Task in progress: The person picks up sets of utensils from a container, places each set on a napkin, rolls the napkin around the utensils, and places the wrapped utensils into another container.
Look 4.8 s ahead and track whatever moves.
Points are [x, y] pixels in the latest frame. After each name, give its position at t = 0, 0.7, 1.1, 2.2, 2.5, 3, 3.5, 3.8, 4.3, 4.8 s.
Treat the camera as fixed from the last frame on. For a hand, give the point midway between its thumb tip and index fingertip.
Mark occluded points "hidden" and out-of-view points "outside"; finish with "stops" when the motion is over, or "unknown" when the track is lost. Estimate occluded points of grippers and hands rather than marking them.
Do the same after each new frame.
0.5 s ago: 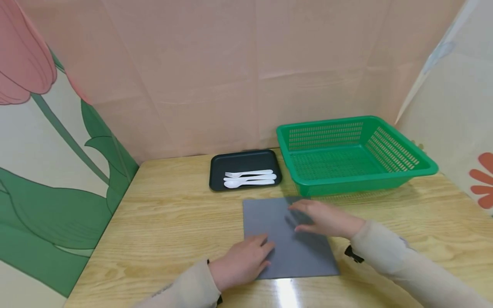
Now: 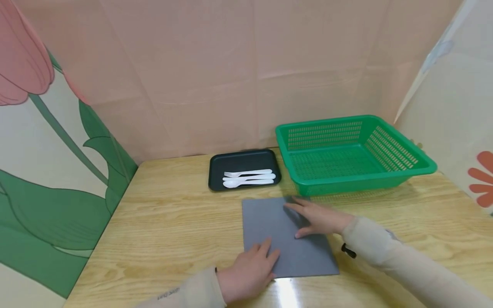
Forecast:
left hand: [287, 266] [289, 274] [288, 274] [285, 269] [284, 267] [279, 261] [276, 256] [274, 254] stops
right hand: [299, 220] [298, 223] [298, 224] [307, 228] [309, 229] [312, 231] [315, 233] [317, 234] [319, 236] [320, 238]

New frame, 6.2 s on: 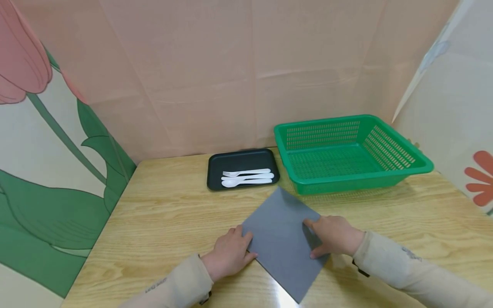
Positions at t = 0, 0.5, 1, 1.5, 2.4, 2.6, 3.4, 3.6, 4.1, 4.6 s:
right hand: [319, 244] [318, 242] [318, 242] [319, 242] [313, 235] [304, 224] [280, 202] [275, 199] [266, 194] [258, 188]

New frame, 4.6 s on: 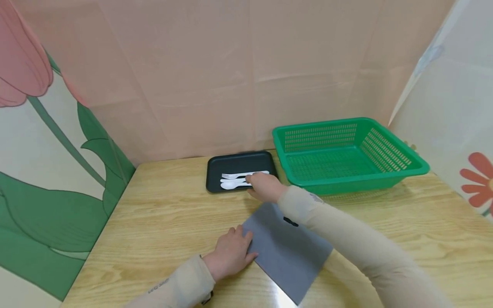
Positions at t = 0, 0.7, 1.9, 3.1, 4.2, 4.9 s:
right hand: [257, 189] [253, 189] [253, 185] [254, 180] [256, 177] [258, 177]

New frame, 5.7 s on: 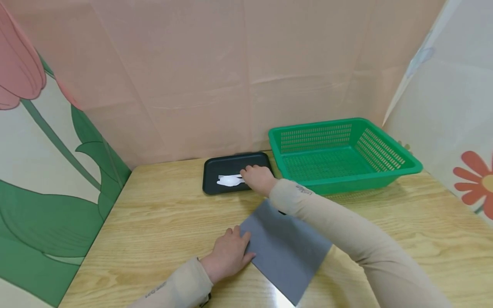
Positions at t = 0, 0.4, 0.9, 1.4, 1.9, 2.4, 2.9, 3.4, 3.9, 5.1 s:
white plastic spoon: [246, 181] [246, 182] [247, 183] [251, 185] [256, 188] [260, 191] [262, 191] [263, 192] [264, 194] [270, 200]
right hand: [257, 180] [259, 180] [259, 181] [262, 183] [267, 185] [269, 188] [271, 189] [271, 192] [272, 194] [276, 199]

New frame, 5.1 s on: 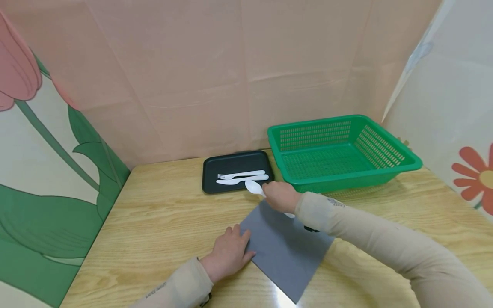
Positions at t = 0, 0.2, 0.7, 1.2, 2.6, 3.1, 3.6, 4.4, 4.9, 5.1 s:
white plastic spoon: [270, 198] [270, 199] [273, 203] [274, 205] [276, 211] [273, 212] stops
right hand: [276, 198] [277, 199] [280, 203] [281, 205] [283, 211] [283, 215] stops

